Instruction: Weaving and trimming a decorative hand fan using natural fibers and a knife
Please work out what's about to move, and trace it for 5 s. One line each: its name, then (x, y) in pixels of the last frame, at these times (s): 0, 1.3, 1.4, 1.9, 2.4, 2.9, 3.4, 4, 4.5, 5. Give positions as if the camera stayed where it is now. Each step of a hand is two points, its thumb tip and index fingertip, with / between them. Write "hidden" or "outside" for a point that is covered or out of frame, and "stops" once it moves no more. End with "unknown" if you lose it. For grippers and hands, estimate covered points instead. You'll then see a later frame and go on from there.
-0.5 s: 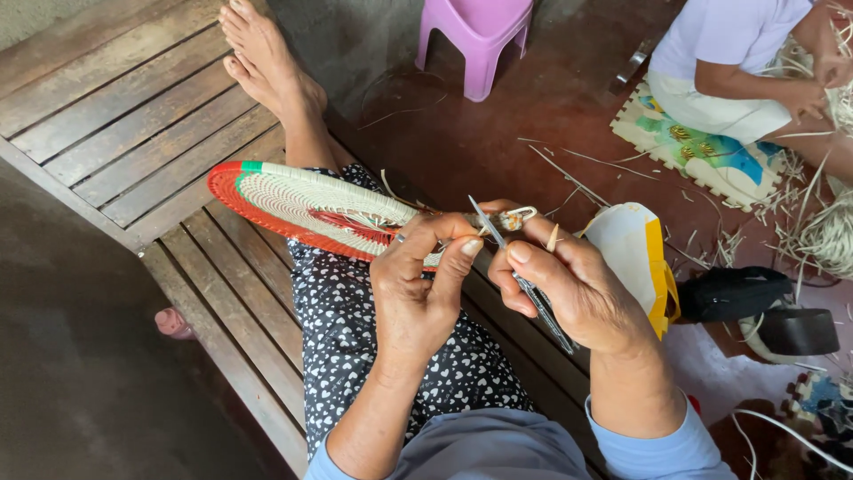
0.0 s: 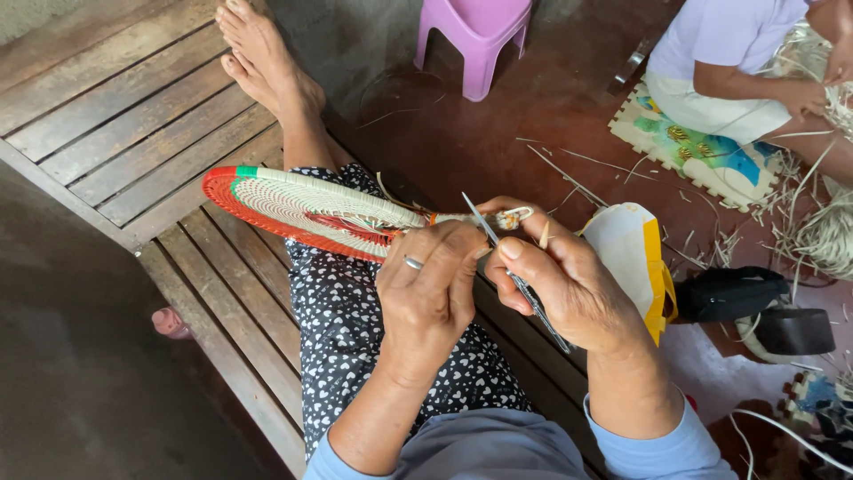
woven red and cream hand fan: (336, 217) (364, 207) (380, 201) (385, 193) (326, 214) (320, 216) (322, 212) stops
small dark-handled knife: (516, 275) (504, 243) (504, 222) (527, 221) (509, 272) (506, 275) (509, 274) stops
short pale fiber strip: (485, 244) (578, 312) (851, 343) hidden hidden hidden hidden hidden hidden hidden
left hand: (485, 247)/(492, 247) (538, 297)/(537, 268) (698, 336)/(721, 290) outside/(847, 365) (456, 241)/(448, 224) (454, 240)/(445, 240) (456, 245)/(449, 249) (455, 232)/(438, 226) (443, 233)/(435, 236) (447, 245)/(434, 252)
right hand: (509, 241)/(480, 211) (510, 225)/(474, 191) (515, 208)/(483, 179) (524, 193)/(491, 169) (507, 246)/(465, 212) (506, 254)/(467, 219) (502, 247)/(469, 211) (502, 249)/(467, 216) (504, 249)/(468, 216) (505, 246)/(474, 214)

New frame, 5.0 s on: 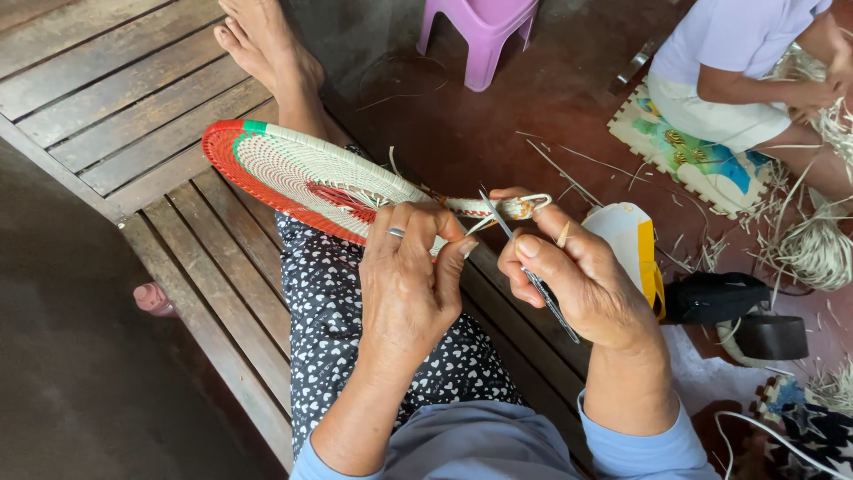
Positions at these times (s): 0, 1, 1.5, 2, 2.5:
woven red and cream hand fan: (336, 188) (335, 184) (334, 187) (360, 179) (379, 172)
small dark-handled knife: (529, 269) (531, 263) (532, 266) (536, 247) (537, 222)
short pale fiber strip: (476, 228) (478, 224) (478, 225) (517, 269) hidden
left hand: (464, 233)/(450, 240) (471, 239)/(459, 246) (470, 241)/(459, 246) (504, 283)/(494, 291) (730, 273)/(755, 233)
right hand: (524, 237)/(491, 204) (522, 232)/(487, 200) (520, 233)/(485, 200) (527, 212)/(501, 187) (533, 191)/(509, 166)

